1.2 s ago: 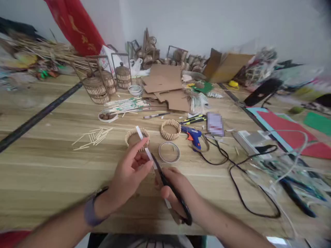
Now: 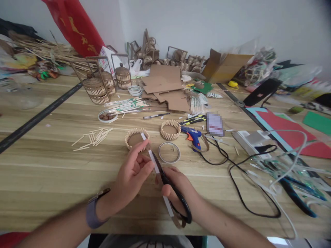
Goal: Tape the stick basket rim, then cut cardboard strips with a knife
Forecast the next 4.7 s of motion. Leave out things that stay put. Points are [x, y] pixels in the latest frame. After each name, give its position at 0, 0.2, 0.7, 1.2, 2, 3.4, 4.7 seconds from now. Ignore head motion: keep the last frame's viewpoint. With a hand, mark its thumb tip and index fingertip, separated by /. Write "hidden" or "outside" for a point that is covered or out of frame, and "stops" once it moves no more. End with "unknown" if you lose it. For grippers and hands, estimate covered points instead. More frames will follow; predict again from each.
left hand: [153, 160]/[149, 141] [146, 154]/[141, 143] [148, 153]/[147, 145] [151, 158]/[150, 146] [152, 159]/[150, 145] [154, 162]/[152, 147] [156, 164]/[153, 148]
right hand: [166, 194]/[163, 187] [164, 196]/[161, 187] [158, 200]/[159, 188] [161, 199]/[159, 187] [162, 198]/[160, 188] [163, 193]/[157, 185] [162, 193]/[156, 184]

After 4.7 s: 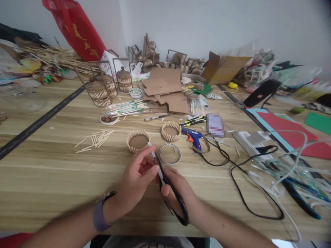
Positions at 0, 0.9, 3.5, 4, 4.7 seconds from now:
black-handled scissors: [167, 182] [168, 182] [171, 180] [213, 150] [216, 157]
cardboard strip with white tape: [162, 182] [163, 183] [166, 192] [166, 200] [164, 194]
left hand: [158, 165]/[154, 149] [158, 165]/[153, 146] [160, 168]/[155, 148] [157, 165]/[152, 145] [152, 157]/[146, 137]
right hand: [164, 193]/[157, 185] [165, 189]/[157, 187] [167, 179]/[159, 182] [207, 151]/[212, 150] [154, 172]/[163, 179]

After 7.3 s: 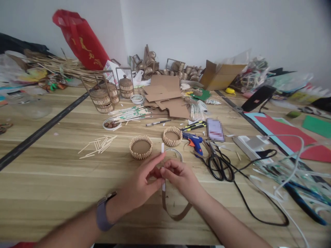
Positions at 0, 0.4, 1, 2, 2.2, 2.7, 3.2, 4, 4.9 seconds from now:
black-handled scissors: [217, 161] [217, 161] [217, 161] [217, 161] [217, 161] [217, 161] [217, 161] [233, 150] [166, 179]
cardboard strip with white tape: [164, 200] [171, 200] [184, 163] [168, 164] [169, 163] [200, 167] [203, 165] [178, 188] [186, 155]
left hand: [163, 178]/[165, 154] [162, 171]/[161, 158] [156, 158]/[153, 163] [155, 157]/[156, 170] [159, 162]/[158, 167] [159, 168]/[158, 175] [161, 167]/[157, 172] [159, 165]/[153, 169] [158, 162]/[154, 166]
right hand: [158, 169]/[164, 175] [160, 178]/[170, 182] [188, 163]/[191, 169] [168, 161]/[172, 172] [169, 160]/[173, 171] [161, 168]/[163, 175] [163, 166]/[161, 178] [218, 147]/[223, 138] [148, 188]/[161, 169]

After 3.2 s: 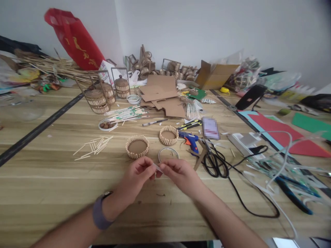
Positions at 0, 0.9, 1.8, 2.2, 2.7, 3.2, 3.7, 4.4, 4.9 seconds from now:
black-handled scissors: [212, 158] [226, 147] [162, 177] [162, 176] [214, 151] [215, 159] stops
cardboard strip with white tape: [198, 163] [174, 186] [181, 153] [182, 158] [178, 183] [191, 165] [192, 163] [190, 164] [190, 164]
left hand: [157, 165]/[153, 171] [155, 163]/[150, 167] [154, 161]/[150, 165] [154, 162]/[150, 166] [150, 161]/[146, 166] [150, 164]/[149, 168] [153, 163]/[152, 165] [148, 163]/[148, 167] [148, 162]/[148, 166]
right hand: [159, 165]/[158, 176] [213, 144]/[218, 136] [144, 187]/[157, 167] [146, 185]/[159, 169] [214, 156]/[215, 152] [154, 166]/[156, 174] [156, 165]/[161, 173] stops

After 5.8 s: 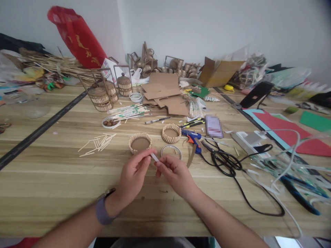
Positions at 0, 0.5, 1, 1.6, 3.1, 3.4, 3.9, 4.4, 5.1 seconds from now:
left hand: [150, 155]/[153, 149] [155, 159]/[154, 166] [156, 161]/[154, 166] [154, 163]/[155, 167] [155, 165]/[153, 167] [154, 164]/[152, 168] [156, 167]/[154, 171] stops
right hand: [155, 162]/[158, 171] [155, 165]/[157, 171] [159, 163]/[163, 172] [159, 163]/[161, 171] [159, 164]/[161, 171] [163, 164]/[159, 166] [162, 166]/[160, 165] [161, 166]/[159, 166] [159, 166]/[164, 164]

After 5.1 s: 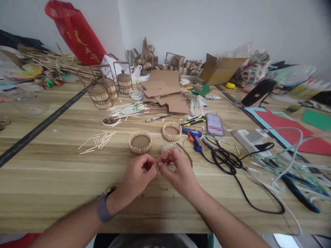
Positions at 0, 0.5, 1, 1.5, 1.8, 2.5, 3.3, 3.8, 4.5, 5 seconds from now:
cardboard strip with white tape: [189, 159] [158, 166] [175, 164] [162, 156] [161, 156] [162, 160] [159, 161] [167, 164] stops
left hand: [156, 166]/[155, 169] [154, 163]/[153, 165] [146, 152]/[144, 154] [146, 150]/[143, 153] [146, 149]/[146, 149] [159, 161]/[155, 163] [156, 160]/[152, 166] [158, 161]/[153, 168] [157, 162]/[152, 168] [156, 162]/[151, 166]
right hand: [160, 164]/[164, 162] [165, 158]/[170, 156] [189, 141]/[185, 139] [165, 155]/[165, 158] [163, 156]/[165, 163] [162, 160]/[163, 166] [163, 159]/[162, 161] [164, 160]/[161, 161] [162, 161]/[162, 161] [161, 162]/[162, 160]

